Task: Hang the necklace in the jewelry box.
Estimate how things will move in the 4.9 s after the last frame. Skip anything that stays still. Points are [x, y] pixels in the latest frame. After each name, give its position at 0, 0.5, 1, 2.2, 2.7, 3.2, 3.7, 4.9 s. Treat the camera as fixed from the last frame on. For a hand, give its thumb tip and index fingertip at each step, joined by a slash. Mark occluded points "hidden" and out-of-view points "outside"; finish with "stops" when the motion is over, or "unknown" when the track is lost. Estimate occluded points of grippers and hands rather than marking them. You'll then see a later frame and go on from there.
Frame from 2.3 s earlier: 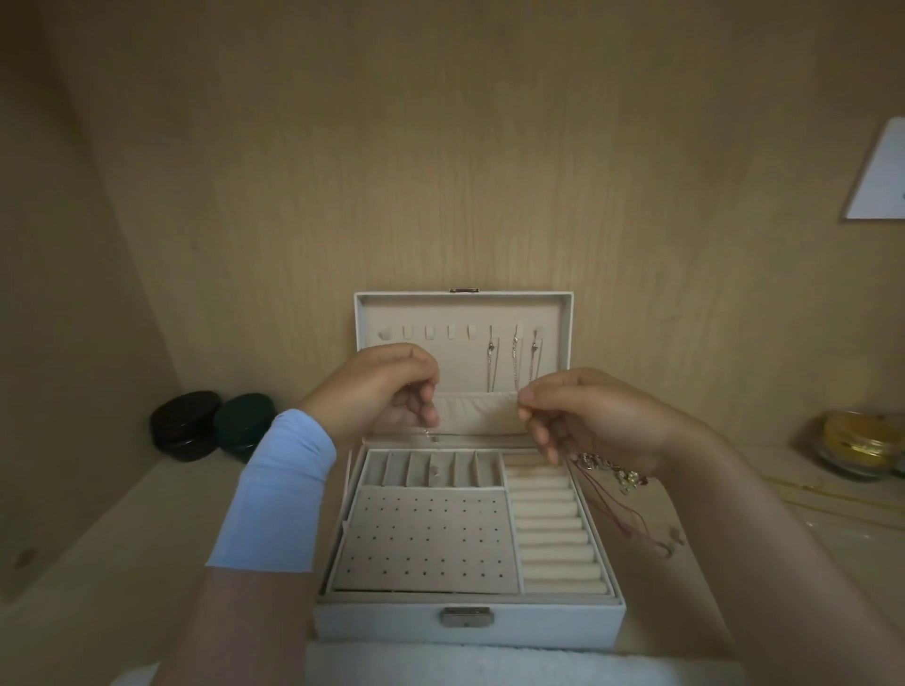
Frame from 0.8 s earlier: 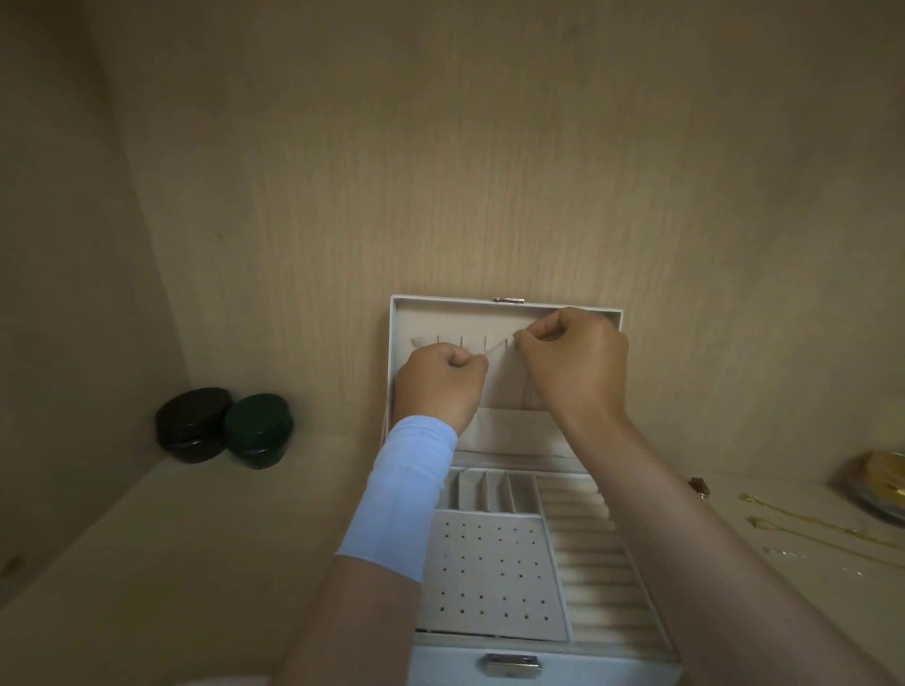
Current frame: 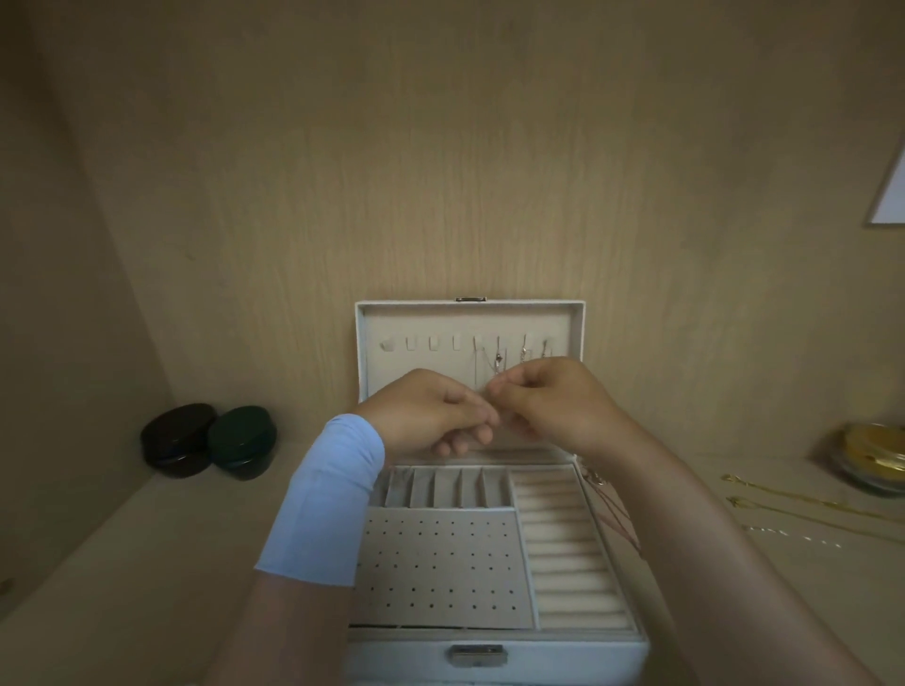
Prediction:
silver pendant necklace: [792, 535] [792, 535] [792, 535] [792, 535] [792, 535] hidden hidden [509, 442]
left hand: [486, 410]/[497, 423] [469, 370]/[492, 376] [474, 364]/[492, 359] [462, 418]/[459, 404] [604, 425]/[609, 417] [756, 520]/[766, 523] [743, 498]/[728, 505] [457, 347]/[470, 365]
right hand: [494, 387]/[486, 394] [434, 446]/[427, 450] [451, 438]/[461, 460] [479, 406]/[466, 400] [665, 433]/[657, 424] [787, 537]/[778, 523] [781, 541]/[765, 524] [484, 372]/[475, 395]

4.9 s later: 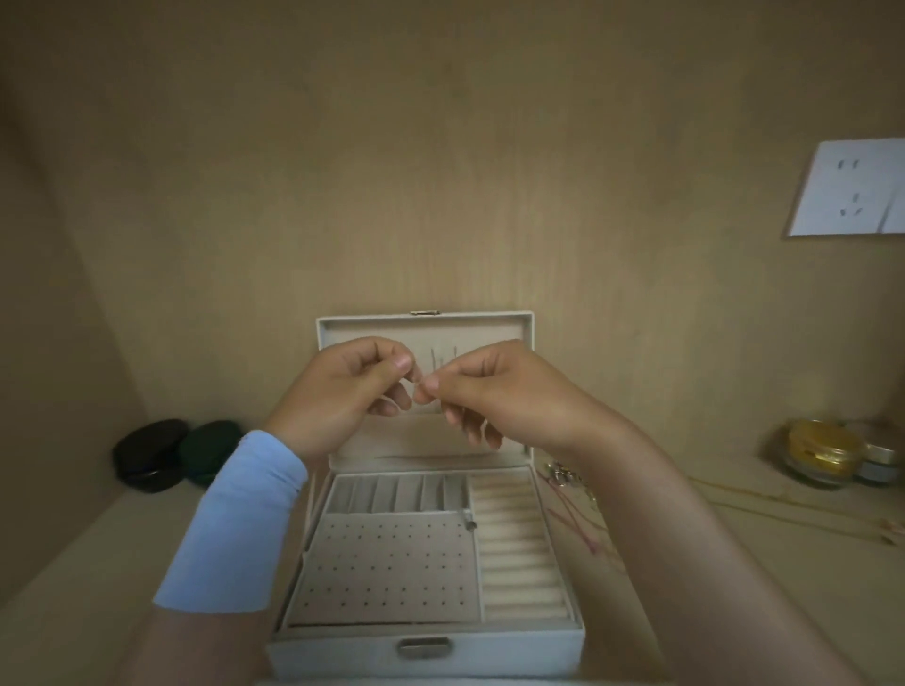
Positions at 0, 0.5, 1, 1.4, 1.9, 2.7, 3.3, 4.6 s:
silver pendant necklace: [447, 446] [407, 463] [404, 467] [421, 466] [426, 467] [423, 458] [396, 367] [433, 394]
left hand: [406, 359]/[418, 375] [384, 386]/[389, 405] [401, 388]/[395, 419] [411, 413]/[417, 408] [409, 411]/[411, 427] [408, 394]/[415, 409] [383, 357]/[385, 375] [445, 417]/[456, 427]
right hand: [426, 382]/[420, 403] [402, 428]/[395, 443] [401, 411]/[399, 420] [415, 402]/[410, 414] [423, 412]/[423, 431] [432, 379]/[436, 411] [416, 329]/[416, 339] [443, 382]/[441, 401]

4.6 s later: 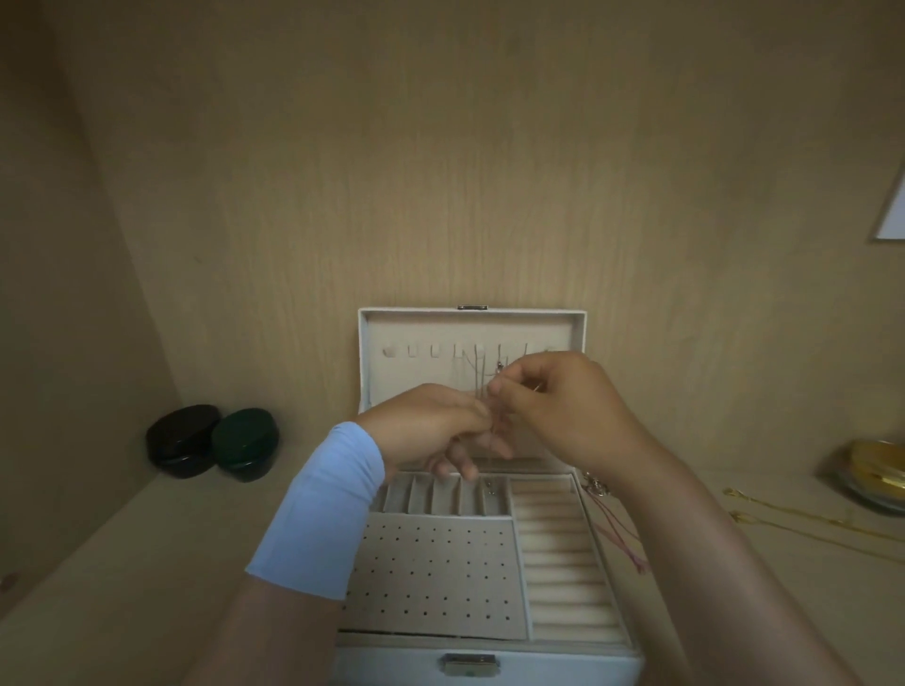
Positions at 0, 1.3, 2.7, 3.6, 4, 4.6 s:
silver pendant necklace: [481, 393] [460, 394] [457, 375] stops
thin gold necklace with small charms: [813, 535] [813, 535] hidden [797, 479] [757, 421] [502, 369]
left hand: [492, 418]/[502, 429] [442, 426]/[439, 433] [759, 508]/[749, 508] [746, 460]/[743, 478] [693, 407]/[714, 417] [435, 334]/[445, 352]
right hand: [492, 381]/[489, 401] [453, 372]/[451, 383] [775, 525]/[764, 517] [760, 501]/[749, 497] [721, 430]/[713, 439] [509, 387]/[520, 401]

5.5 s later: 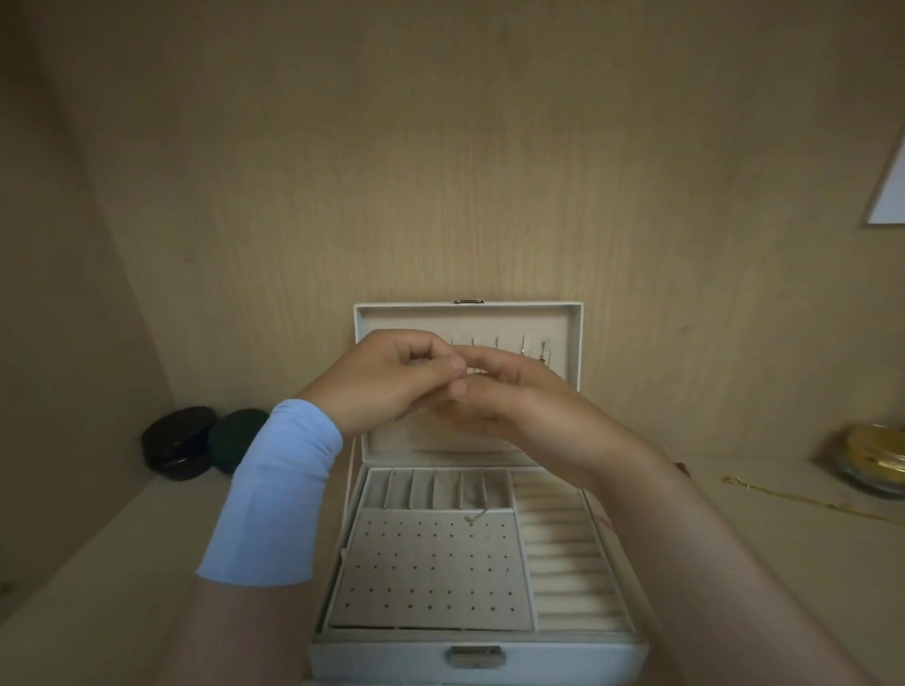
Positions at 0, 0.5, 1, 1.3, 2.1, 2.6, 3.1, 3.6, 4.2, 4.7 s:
thin gold necklace with small charms: [471, 460] [428, 353] [420, 354] [428, 382] [462, 371] [445, 370] [431, 365] [430, 381] [432, 382] [433, 369]
left hand: [463, 360]/[464, 381] [406, 351]/[401, 365] [402, 354]/[392, 381] [415, 380]/[417, 401] [476, 419]/[484, 429] [419, 404]/[424, 394] [420, 425]/[424, 414] [421, 424]/[427, 415] [423, 425]/[427, 410] [600, 430]/[602, 422]
right hand: [447, 390]/[426, 369] [453, 342]/[442, 355] [453, 340]/[446, 349] [438, 391]/[429, 405] [470, 378]/[469, 397] [461, 368]/[463, 388] [431, 345]/[431, 361] [442, 391]/[440, 387] [432, 401]/[433, 397] [658, 416]/[656, 417]

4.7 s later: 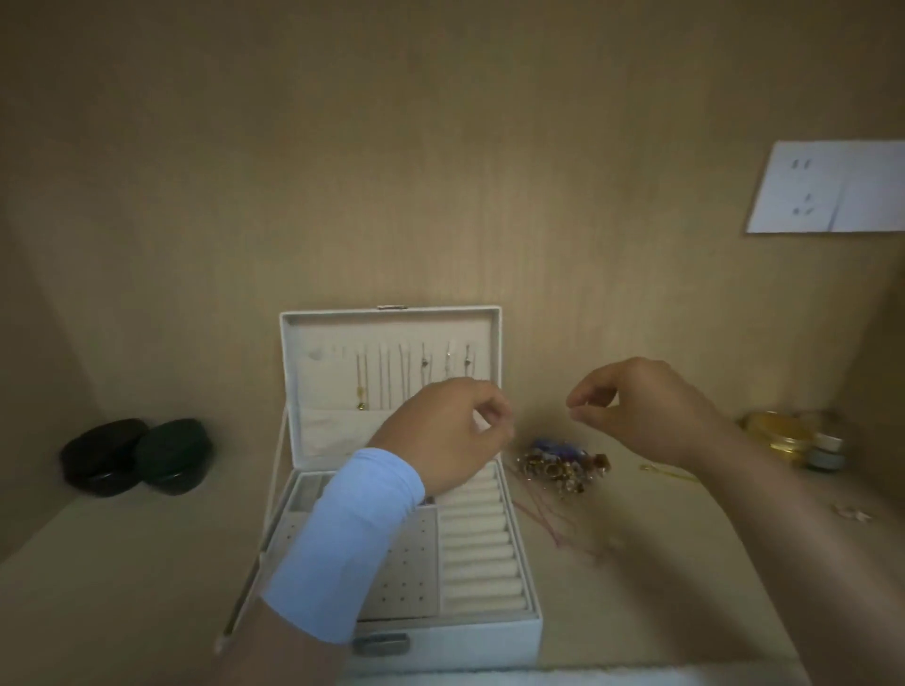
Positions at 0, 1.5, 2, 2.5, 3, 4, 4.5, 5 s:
gold necklace with large pendant: [672, 472] [724, 454] [576, 418] [390, 466] [347, 513] [334, 441] [339, 417] [354, 426]
left hand: [513, 425]/[517, 418] [633, 386]/[643, 390] [482, 344]/[492, 358] [323, 355]/[333, 370] [352, 373]/[358, 391] [308, 347]/[303, 367] [333, 382]/[313, 403] [329, 385]/[340, 393]
right hand: [572, 411]/[571, 411] [671, 421]/[670, 434] [520, 363]/[506, 377] [337, 401]/[336, 413] [335, 402]/[329, 414] [349, 331]/[352, 339] [352, 377]/[346, 387] [343, 419]/[363, 446]

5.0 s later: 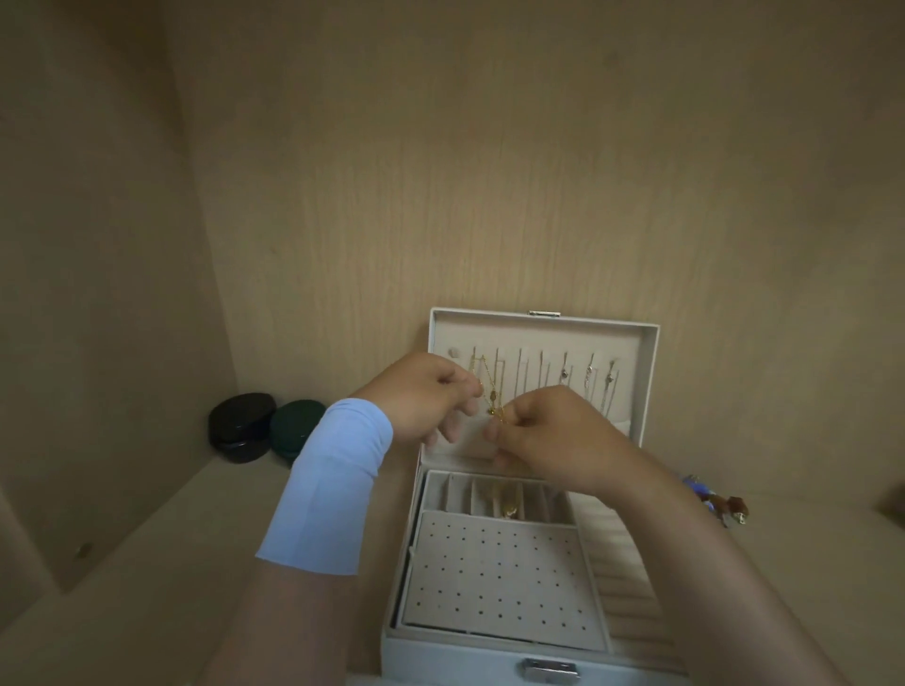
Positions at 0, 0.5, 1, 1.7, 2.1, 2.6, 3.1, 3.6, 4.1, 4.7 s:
gold necklace with large pendant: [495, 431] [504, 429] [494, 401] [481, 391] [475, 378] stops
pink cord necklace: [701, 571] [701, 571] [701, 571] [701, 571] [701, 571] [701, 571] [701, 571] [719, 585] [725, 585] [706, 484]
left hand: [471, 386]/[480, 395] [519, 427]/[520, 438] [476, 387]/[480, 388] [453, 422]/[455, 413] [458, 428]/[462, 420] [591, 441]/[590, 436] [713, 533]/[704, 540] [688, 551]/[694, 537] [694, 540]/[677, 545] [705, 450]/[714, 470]
right hand: [488, 423]/[505, 453] [522, 383]/[517, 401] [502, 395]/[514, 430] [482, 355]/[479, 373] [476, 411]/[463, 408] [602, 434]/[592, 427] [722, 555]/[773, 569] [728, 526]/[765, 557] [737, 579]/[740, 601] [763, 439]/[796, 461]

